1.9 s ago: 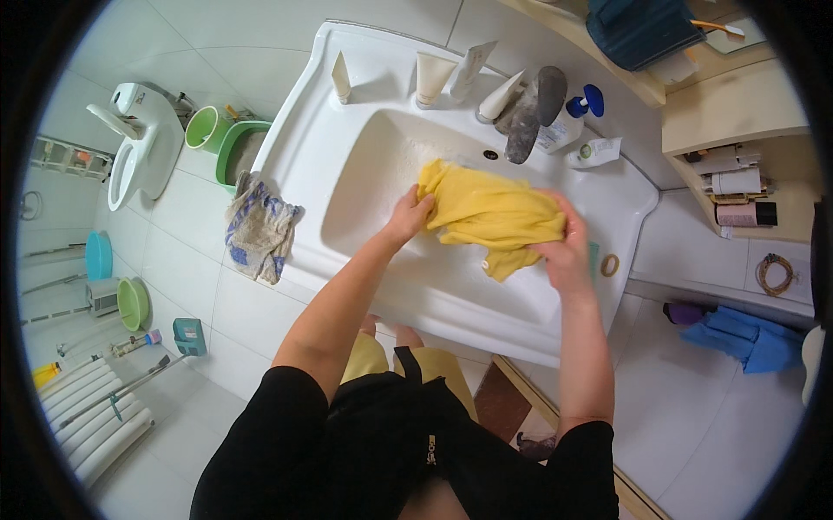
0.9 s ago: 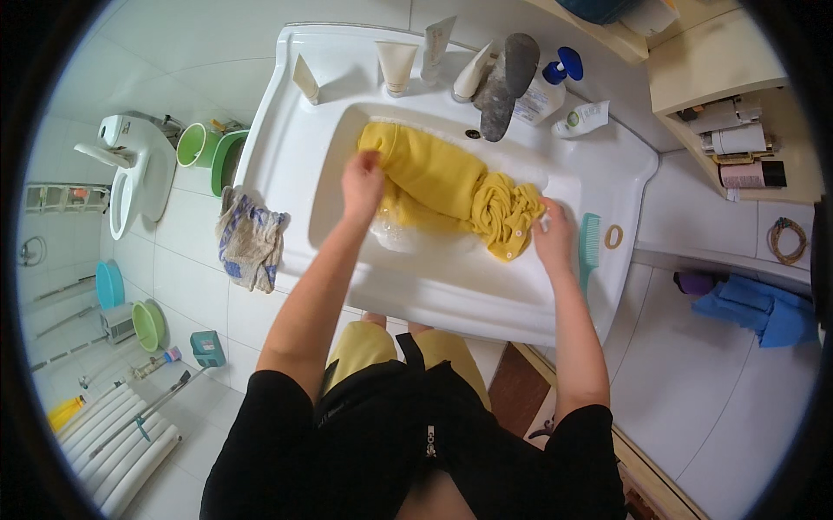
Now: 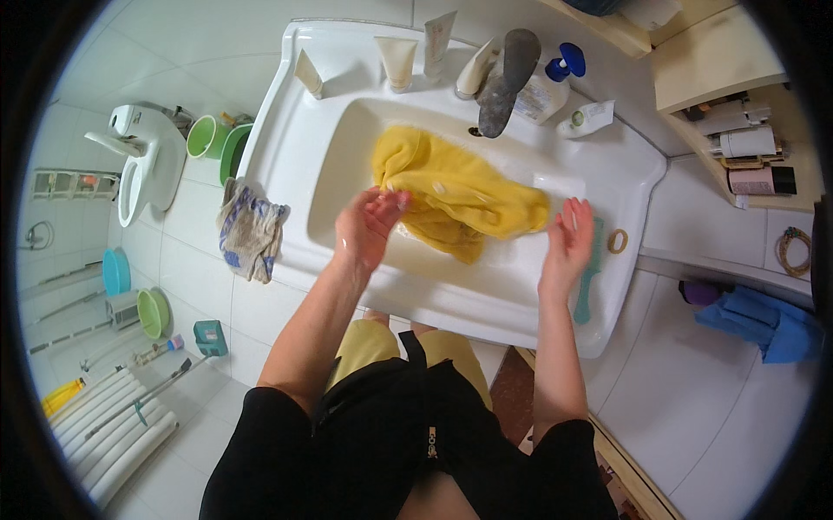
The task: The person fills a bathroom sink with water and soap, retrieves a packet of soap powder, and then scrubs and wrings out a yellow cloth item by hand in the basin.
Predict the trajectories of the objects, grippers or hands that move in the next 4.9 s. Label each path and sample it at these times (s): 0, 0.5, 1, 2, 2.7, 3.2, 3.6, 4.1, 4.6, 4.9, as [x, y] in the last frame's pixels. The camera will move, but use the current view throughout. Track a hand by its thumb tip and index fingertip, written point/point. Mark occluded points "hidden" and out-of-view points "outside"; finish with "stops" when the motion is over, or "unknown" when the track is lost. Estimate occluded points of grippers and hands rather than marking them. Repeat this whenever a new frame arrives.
yellow cloth garment: [452, 192] [436, 190] [448, 203] [435, 205] [446, 216] [548, 248] [520, 224] [485, 246] [475, 233] [464, 241]
left hand: [374, 190]/[384, 186] [397, 175]/[397, 160] [391, 182]/[385, 180] [384, 201]/[400, 196] [442, 249]/[457, 236] [405, 185]/[411, 175] [324, 150]/[338, 149] [441, 219]/[449, 210] [390, 242]/[393, 240] [418, 222]/[423, 205]
right hand: [560, 221]/[580, 201] [472, 207]/[479, 185] [531, 250]/[531, 238] [486, 269]/[490, 252] [528, 261]/[514, 244] [677, 291]/[672, 226] [679, 258]/[680, 225] [624, 289]/[636, 289] [588, 285]/[590, 266] [574, 313]/[570, 306]

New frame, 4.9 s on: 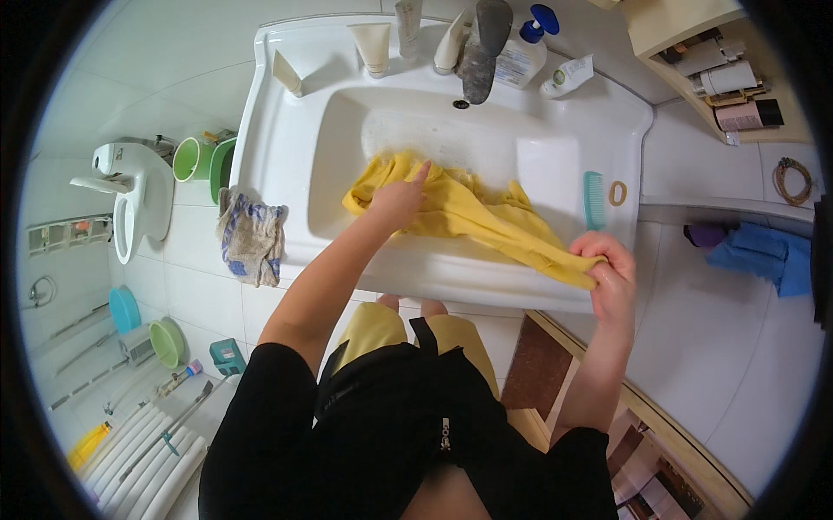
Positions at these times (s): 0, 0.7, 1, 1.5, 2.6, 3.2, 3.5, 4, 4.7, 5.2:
yellow cloth garment: [466, 212] [499, 214] [450, 209] [457, 206] [422, 192] [516, 163] [571, 136] [426, 157] [401, 164] [397, 166]
left hand: [417, 202]/[419, 185] [347, 156]/[345, 152] [373, 216]/[389, 200] [363, 197]/[362, 190] [486, 238]/[471, 213] [425, 225]/[391, 159] [459, 183]/[454, 144] [367, 156]/[378, 124] [416, 205]/[421, 202] [396, 154]/[435, 151]
right hand: [588, 267]/[583, 260] [610, 252]/[614, 233] [561, 267]/[555, 260] [576, 256]/[574, 246] [481, 205]/[464, 200] [582, 214]/[601, 103] [698, 240]/[701, 84] [522, 203]/[527, 178] [470, 205]/[472, 164] [461, 198]/[453, 187]

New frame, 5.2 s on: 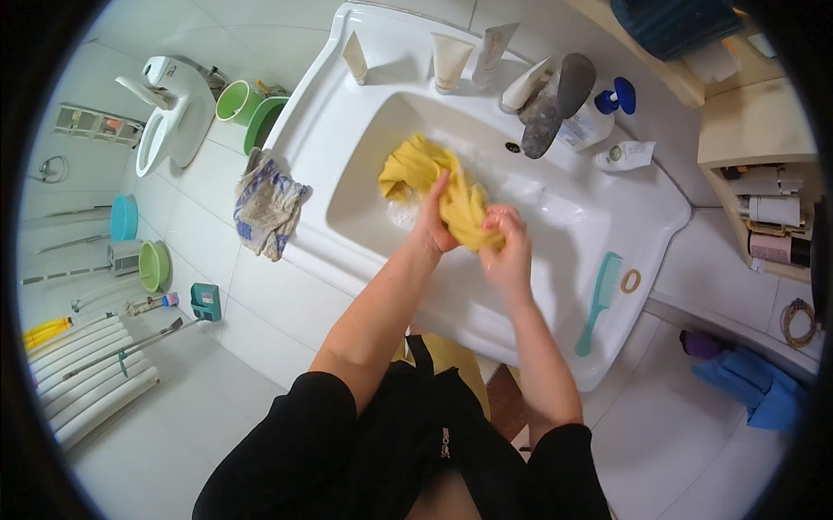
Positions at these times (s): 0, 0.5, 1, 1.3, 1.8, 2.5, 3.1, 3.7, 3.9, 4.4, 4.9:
yellow cloth garment: [439, 186] [447, 180] [440, 196] [470, 180] [473, 180] [457, 176] [436, 191] [465, 181] [458, 185] [462, 208] [450, 188]
left hand: [442, 174]/[479, 184] [442, 164]/[457, 163] [436, 180]/[445, 178] [436, 182]/[439, 182] [459, 207]/[468, 208] [463, 175]/[472, 172] [430, 189]/[444, 186] [443, 196]/[441, 187] [437, 194]/[438, 193] [444, 160]/[480, 161] [446, 177]/[460, 173]
right hand: [488, 239]/[485, 227] [472, 190]/[478, 188] [463, 198]/[457, 201] [490, 229]/[505, 202] [504, 232]/[524, 196] [470, 188]/[484, 175] [450, 204]/[455, 206] [484, 243]/[509, 207] [496, 249]/[511, 208] [496, 261]/[493, 209] [466, 211]/[475, 202]

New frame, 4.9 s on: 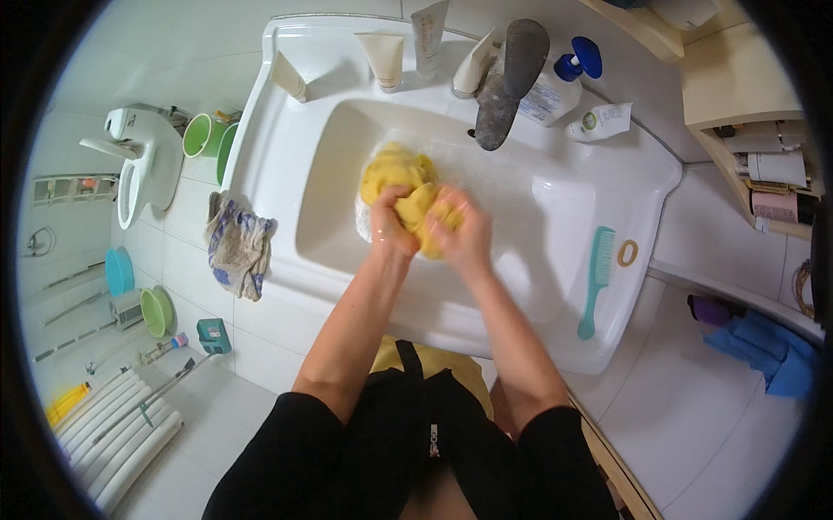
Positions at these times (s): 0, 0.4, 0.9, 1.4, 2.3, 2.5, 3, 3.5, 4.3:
yellow cloth garment: [409, 192] [392, 203] [428, 184] [415, 186] [407, 195] [433, 217] [454, 207] [392, 184] [441, 231]
left hand: [403, 181]/[418, 172] [397, 194]/[419, 185] [427, 217]/[431, 216] [424, 185]/[457, 187] [411, 200]/[430, 198] [443, 213]/[451, 207] [400, 226]/[397, 212] [427, 229]/[422, 222] [391, 177]/[434, 170]
right hand: [429, 214]/[438, 201] [416, 213]/[419, 216] [480, 232]/[498, 190] [463, 245]/[460, 212] [421, 224]/[432, 231] [473, 199]/[454, 213] [538, 211]/[542, 199] [428, 256]/[431, 197] [502, 271]/[484, 220]

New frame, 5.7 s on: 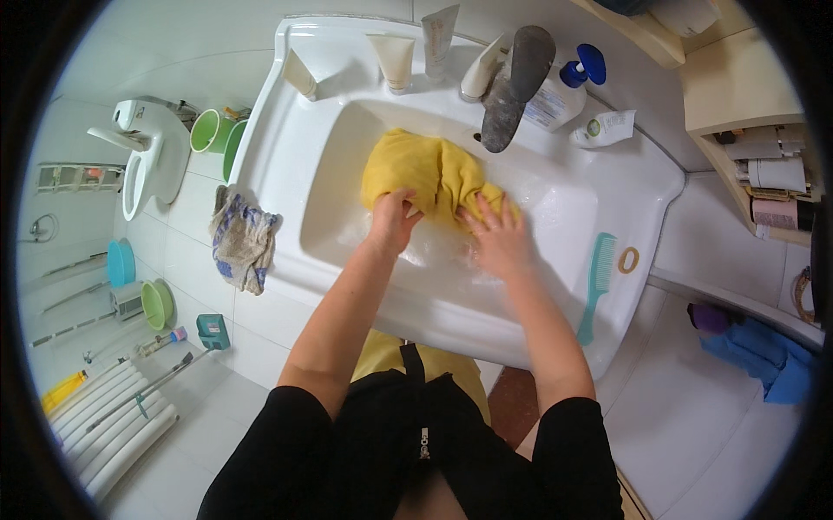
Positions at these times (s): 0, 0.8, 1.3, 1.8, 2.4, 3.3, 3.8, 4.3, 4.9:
yellow cloth garment: [433, 177] [447, 215] [420, 195] [420, 205] [428, 184] [433, 195] [411, 216] [446, 201] [454, 203]
left hand: [410, 190]/[409, 186] [412, 175]/[452, 169] [413, 176]/[428, 170] [411, 195]/[419, 188] [428, 226]/[432, 224] [435, 198]/[445, 188] [400, 190]/[429, 189] [424, 190]/[415, 160] [446, 172]/[442, 161]
right hand: [465, 250]/[469, 204] [508, 261]/[499, 208] [445, 203]/[447, 203] [460, 197]/[459, 204] [462, 238]/[460, 207] [455, 187]/[466, 183] [411, 245]/[415, 239] [465, 219]/[476, 187] [475, 174]/[480, 174]

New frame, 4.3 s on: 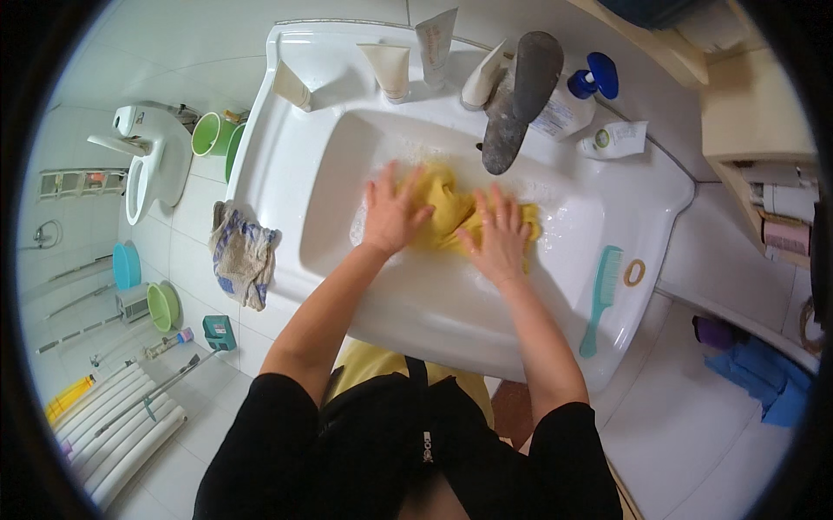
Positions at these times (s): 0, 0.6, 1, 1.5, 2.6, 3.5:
left hand: [427, 201]/[417, 170] [450, 180]/[446, 168] [427, 243]/[440, 202] [451, 181]/[444, 161] [416, 237]/[434, 215] [423, 237]/[448, 215]
right hand: [469, 229]/[481, 196] [480, 181]/[485, 181] [459, 244]/[457, 214] [477, 182]/[478, 168] [479, 245]/[486, 217] [470, 257]/[469, 226]

